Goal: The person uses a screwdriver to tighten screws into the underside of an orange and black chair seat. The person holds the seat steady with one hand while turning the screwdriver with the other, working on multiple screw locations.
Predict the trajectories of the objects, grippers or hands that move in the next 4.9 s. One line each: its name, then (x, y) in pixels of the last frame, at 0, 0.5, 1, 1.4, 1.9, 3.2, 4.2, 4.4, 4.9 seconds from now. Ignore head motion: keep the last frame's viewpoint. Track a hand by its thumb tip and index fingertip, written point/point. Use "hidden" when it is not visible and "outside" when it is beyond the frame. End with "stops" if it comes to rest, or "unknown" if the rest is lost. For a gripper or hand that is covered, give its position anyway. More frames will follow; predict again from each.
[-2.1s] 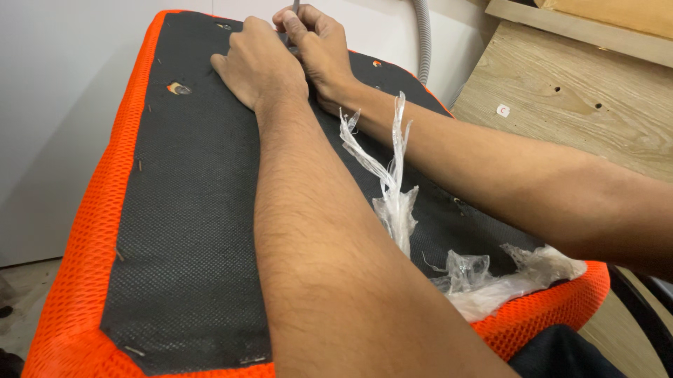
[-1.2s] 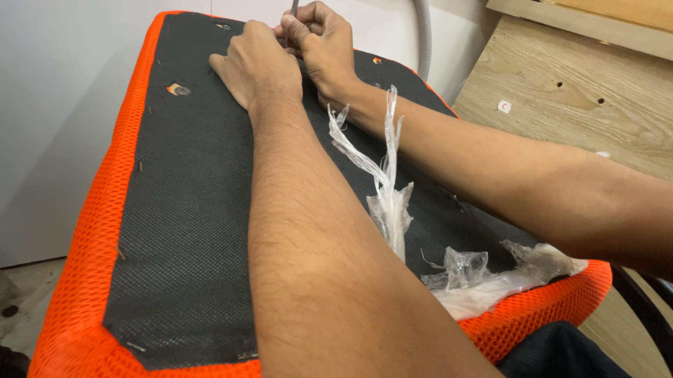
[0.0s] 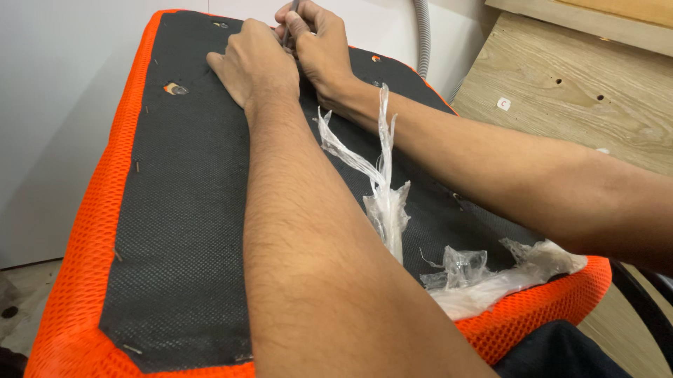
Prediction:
screwdriver with black and red handle: (293, 8) (290, 10) (287, 13) (294, 12) (279, 12) (284, 15) (304, 8) (261, 14) hidden
left hand: (283, 39)/(275, 51) (276, 38)/(266, 49) (277, 31)/(261, 47) (278, 36)/(271, 51) (277, 30)/(262, 49) (276, 38)/(260, 47) (290, 68)/(272, 61) (277, 36)/(272, 50) (234, 12)/(223, 19)
right hand: (287, 12)/(276, 19) (282, 14)/(279, 24) (277, 13)/(276, 19) (287, 14)/(276, 17) (272, 13)/(273, 22) (276, 15)/(281, 19) (302, 11)/(292, 17) (278, 21)/(269, 33) (262, 30)/(261, 49)

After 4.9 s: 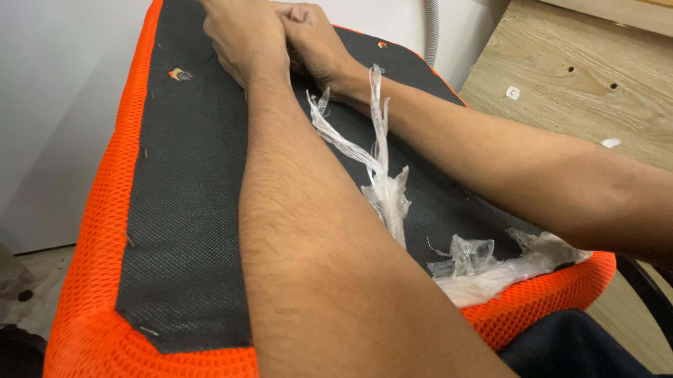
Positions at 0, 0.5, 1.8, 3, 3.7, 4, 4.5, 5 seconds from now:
left hand: outside/(230, 3) (253, 12)/(226, 12) (271, 20)/(242, 14) (264, 14)/(233, 7) (264, 16)/(237, 9) (262, 15)/(233, 6) (267, 12)/(236, 8) (262, 14)/(237, 11)
right hand: (270, 15)/(269, 34) (272, 41)/(279, 40) (273, 37)/(272, 26) (265, 33)/(267, 32) (266, 34)/(268, 32) (264, 33)/(262, 18) (270, 38)/(274, 36) (265, 43)/(266, 30)

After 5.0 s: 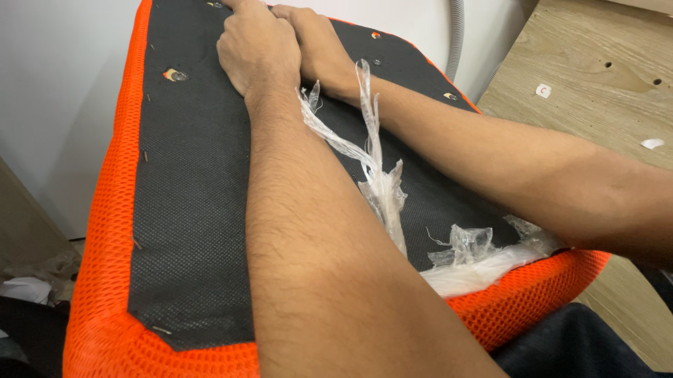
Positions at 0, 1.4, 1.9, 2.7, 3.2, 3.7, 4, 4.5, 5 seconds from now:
orange and black chair seat: (303, 174) (303, 174) (309, 173) (313, 161) (291, 151) (300, 145) (298, 144) (298, 133) (307, 142)
screwdriver with black and red handle: hidden hidden (180, 3) (153, 24) (153, 30) (152, 37) (132, 50) hidden hidden
left hand: (265, 16)/(240, 14) (267, 22)/(261, 30) (203, 28)/(167, 38) (142, 40)/(118, 55) (122, 36)/(101, 45) (154, 52)/(133, 74) (138, 64)/(156, 85) (126, 51)/(93, 43) outside/(231, 19)
right hand: (267, 44)/(268, 31) (272, 51)/(276, 38) (324, 36)/(325, 39) (430, 61)/(430, 71) (421, 37)/(418, 55) (420, 43)/(419, 62) (431, 50)/(433, 67) (423, 47)/(423, 66) (375, 25)/(372, 33)

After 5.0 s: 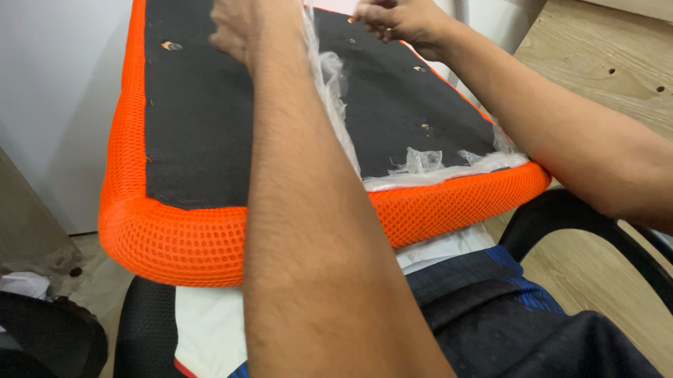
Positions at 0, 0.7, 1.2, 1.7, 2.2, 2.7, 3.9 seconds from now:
screwdriver with black and red handle: hidden (258, 4) (282, 15) (283, 23) (278, 12) outside (276, 7)
small metal screw: hidden (317, 95) (322, 111) (327, 128) (321, 101) hidden hidden
left hand: outside/(245, 6) (266, 14)/(268, 29) (278, 43)/(266, 32) (280, 33)/(255, 36) (277, 20)/(266, 27) outside/(284, 13) (286, 13)/(289, 30)
right hand: (367, 16)/(364, 24) (318, 107)/(310, 102) (325, 132)/(309, 124) (324, 146)/(317, 133) (323, 98)/(314, 91) (320, 134)/(305, 113) (323, 140)/(302, 119)

